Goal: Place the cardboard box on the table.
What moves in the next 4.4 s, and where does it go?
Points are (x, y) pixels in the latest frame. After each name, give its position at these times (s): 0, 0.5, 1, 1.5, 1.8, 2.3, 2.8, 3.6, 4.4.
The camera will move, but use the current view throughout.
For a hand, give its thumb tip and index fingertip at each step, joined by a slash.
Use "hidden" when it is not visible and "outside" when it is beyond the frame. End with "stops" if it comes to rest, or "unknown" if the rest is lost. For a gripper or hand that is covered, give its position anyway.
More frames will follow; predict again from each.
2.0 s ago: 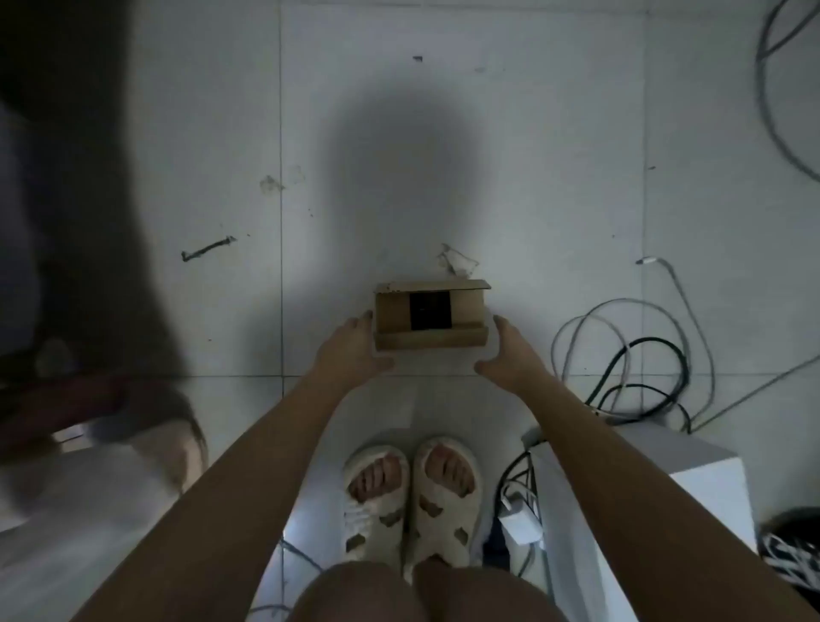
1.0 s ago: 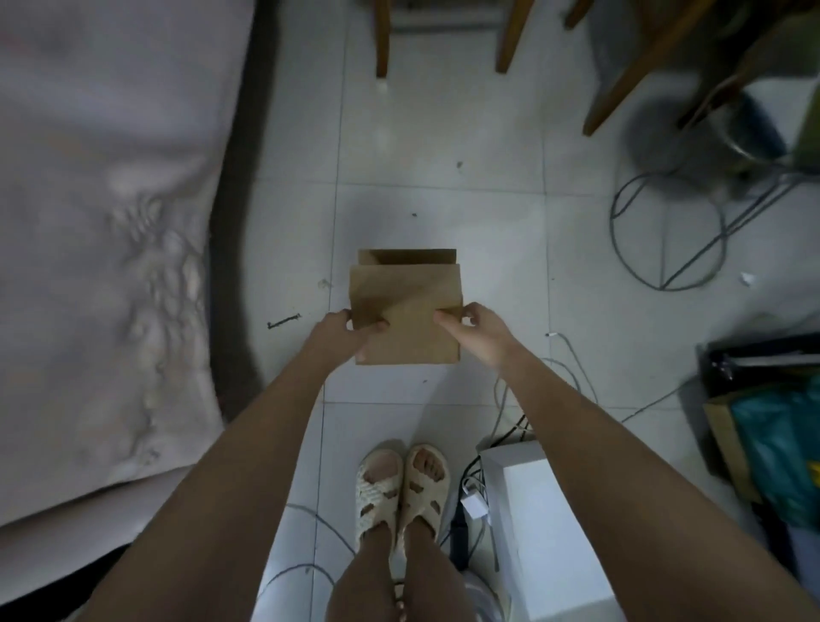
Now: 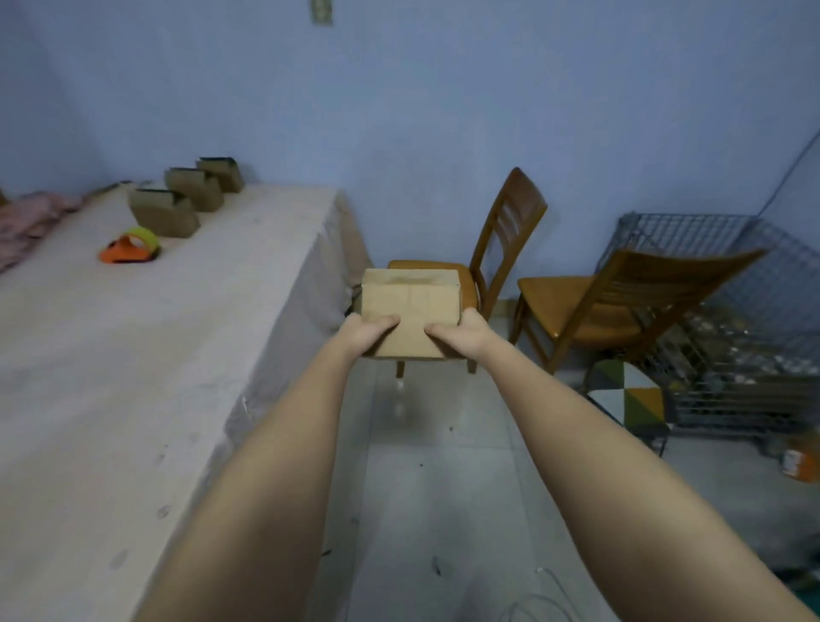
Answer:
small brown cardboard box: (411, 313) (422, 265) (413, 258) (385, 233) (377, 238) (371, 226) (349, 211) (317, 190) (273, 179)
left hand: (400, 317)/(382, 317) (410, 264)/(380, 271) (402, 257)/(376, 264) (376, 229)/(359, 237) (367, 233)/(350, 240) (361, 223)/(348, 229) (339, 211)/(329, 217) (305, 194)/(298, 196) (275, 186)/(265, 192)
right hand: (423, 327)/(439, 318) (438, 275)/(459, 268) (425, 266)/(443, 261) (392, 238)/(403, 237) (384, 240)/(396, 245) (377, 229)/(393, 232) (363, 208)/(369, 213) (333, 186)/(336, 189) (284, 172)/(280, 177)

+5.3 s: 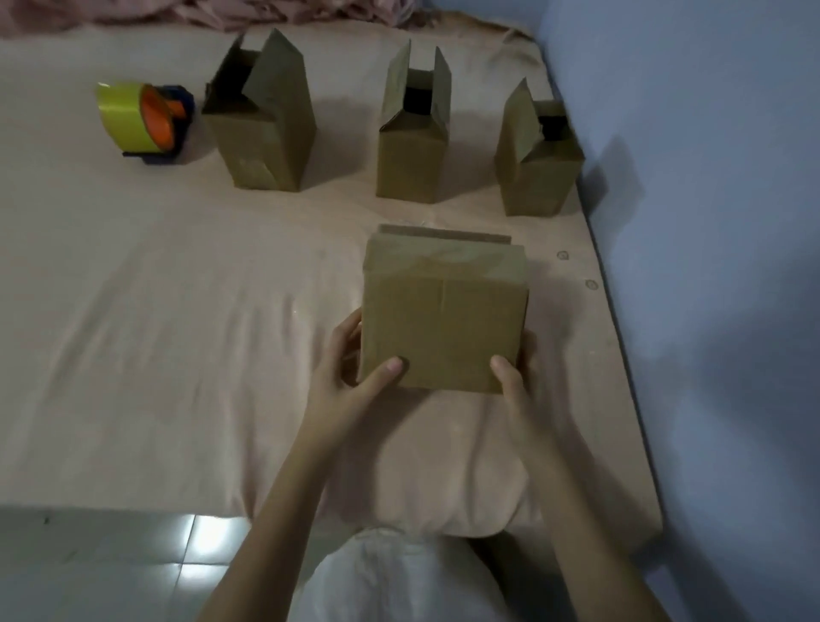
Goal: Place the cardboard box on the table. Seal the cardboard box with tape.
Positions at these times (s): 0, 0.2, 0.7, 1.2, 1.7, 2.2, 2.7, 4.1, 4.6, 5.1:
small brown cardboard box: (443, 312) (444, 325) (448, 398) (445, 460) (453, 497) (459, 488) (451, 489) (102, 335) (65, 334) (91, 334)
orange and blue tape dispenser with yellow tape: (145, 121) (145, 121) (145, 121) (145, 121) (145, 121) (145, 121) (145, 121) (145, 121) (150, 108) (154, 97)
left hand: (399, 357)/(369, 310) (393, 375)/(370, 324) (400, 445)/(375, 402) (406, 506)/(372, 423) (404, 506)/(393, 400) (406, 461)/(383, 407) (404, 486)/(413, 439) (56, 325)/(19, 314) (66, 332)/(12, 312) (72, 333)/(18, 315)
right hand: (487, 350)/(494, 321) (487, 366)/(493, 333) (492, 430)/(504, 387) (556, 495)/(535, 421) (520, 487)/(517, 454) (539, 461)/(583, 413) (541, 453)/(513, 437) (191, 214)/(173, 222) unknown

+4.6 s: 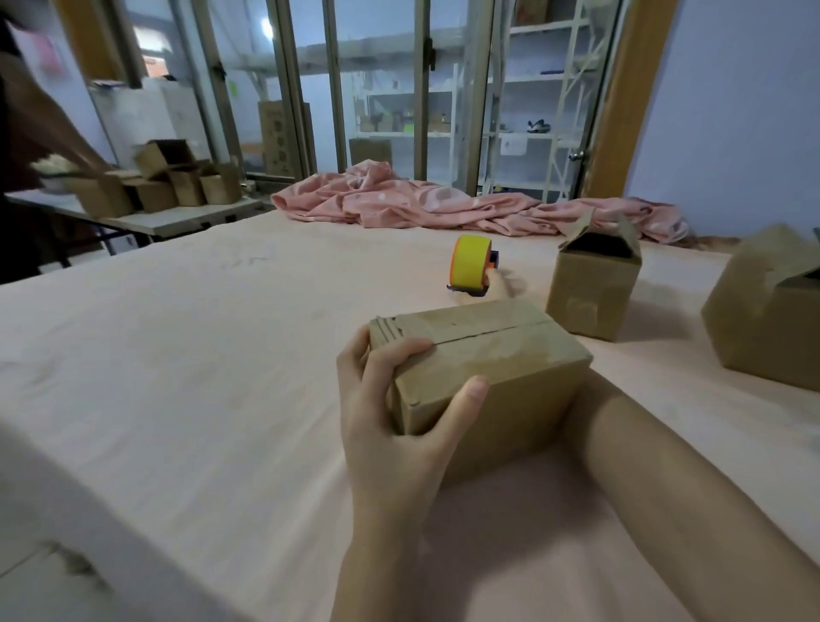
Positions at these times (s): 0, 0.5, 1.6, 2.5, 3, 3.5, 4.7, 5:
small brown cardboard box: (480, 385) (530, 417) hidden hidden hidden hidden hidden hidden
orange and blue tape dispenser with yellow tape: (476, 262) (475, 256) hidden outside outside hidden outside outside
left hand: (483, 382)/(445, 342) (475, 390)/(444, 348) outside outside outside unknown

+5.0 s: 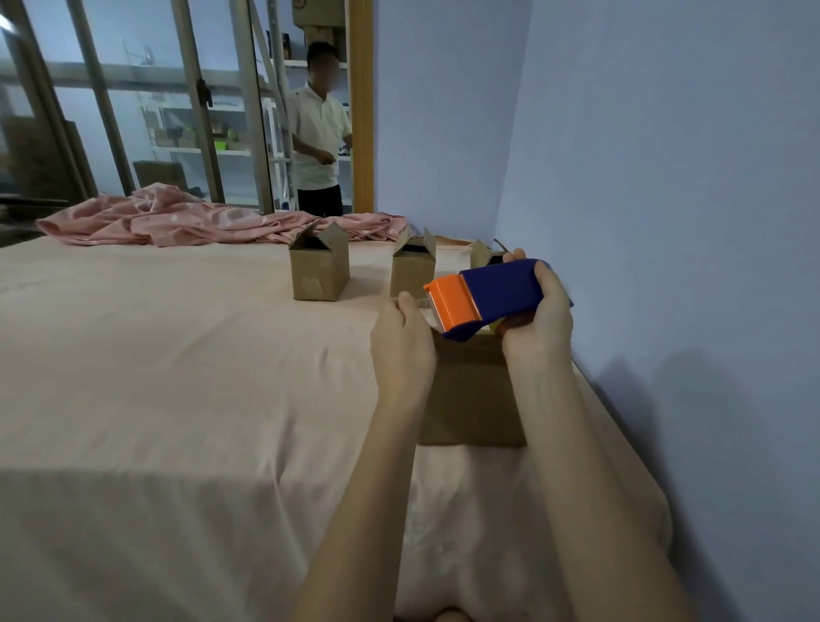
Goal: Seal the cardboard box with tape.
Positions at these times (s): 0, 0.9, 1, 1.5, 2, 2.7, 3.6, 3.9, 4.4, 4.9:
orange and blue tape dispenser with yellow tape: (493, 296) (494, 297) (492, 295) (504, 295) (514, 293) (512, 297) (513, 288) (524, 284) (551, 293) (544, 288)
left hand: (402, 290)/(422, 304) (420, 292)/(435, 315) (415, 294)/(430, 317) (425, 302)/(432, 307) (443, 284)/(449, 300) (431, 298)/(442, 302) (433, 300)/(428, 317) (439, 301)/(435, 317) (431, 308)/(435, 321) (434, 313)/(434, 333)
right hand: (526, 259)/(526, 261) (522, 258)/(527, 270) (498, 263)/(519, 265) (515, 266)/(534, 275) (529, 265)/(546, 277) (528, 270)/(543, 277) (515, 253)/(542, 261) (524, 247)/(551, 251) (535, 263)/(559, 261) (501, 269)/(530, 260)

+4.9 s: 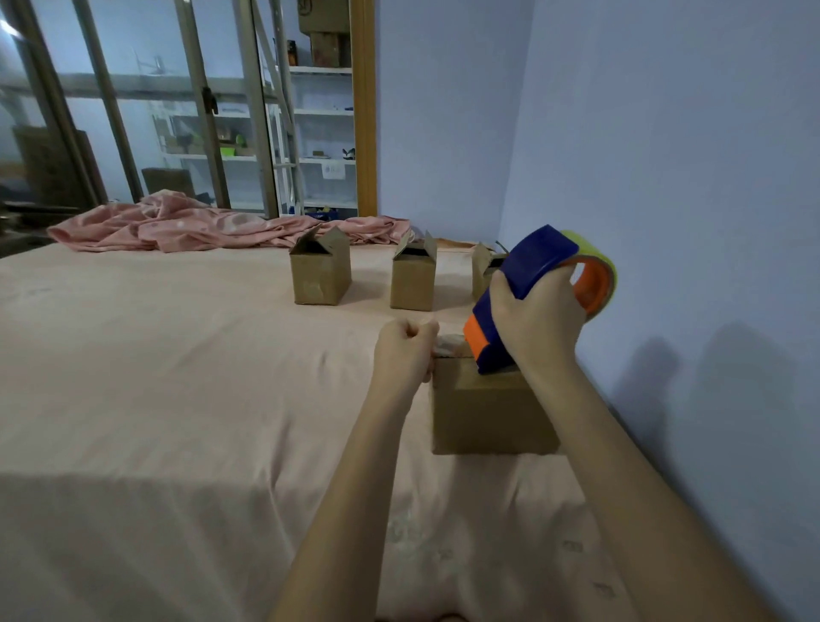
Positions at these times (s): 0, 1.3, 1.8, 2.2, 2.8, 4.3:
small brown cardboard box: (489, 400) (490, 399) (485, 400) (453, 395) (426, 405) (453, 401)
orange and blue tape dispenser with yellow tape: (541, 292) (534, 296) (526, 312) (513, 306) (471, 298) (529, 303)
left hand: (430, 318)/(430, 338) (444, 362)/(454, 355) (458, 364)/(421, 327) (444, 392)/(415, 331) (443, 402)/(402, 320) (452, 409)/(414, 331)
right hand: (496, 273)/(526, 263) (495, 277)/(526, 264) (506, 282)/(530, 283) (493, 275)/(518, 275) (436, 273)/(463, 271) (520, 272)/(532, 273)

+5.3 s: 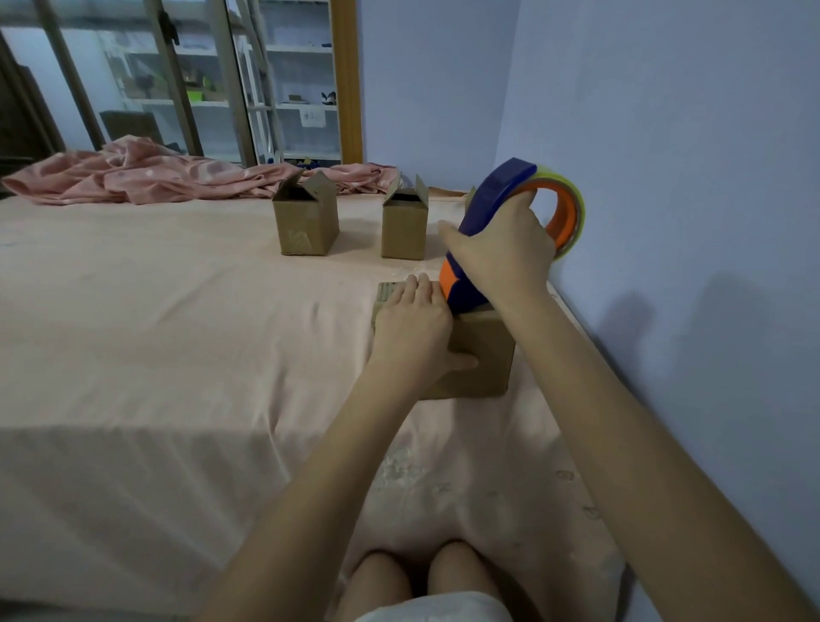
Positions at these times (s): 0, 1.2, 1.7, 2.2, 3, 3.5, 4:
small brown cardboard box: (455, 344) (428, 340) stops
orange and blue tape dispenser with yellow tape: (512, 228) (590, 242) (571, 250) (574, 252) (544, 225) (532, 222) (517, 219)
left hand: (476, 352)/(435, 266) (450, 354)/(414, 271) (499, 325)/(446, 263) (518, 333)/(473, 269) (506, 346)/(479, 261) stops
right hand: (449, 216)/(501, 191) (545, 227)/(570, 228) (519, 242)/(573, 214) (525, 241)/(577, 217) (499, 229)/(533, 195) (491, 232)/(518, 196) (480, 231)/(500, 185)

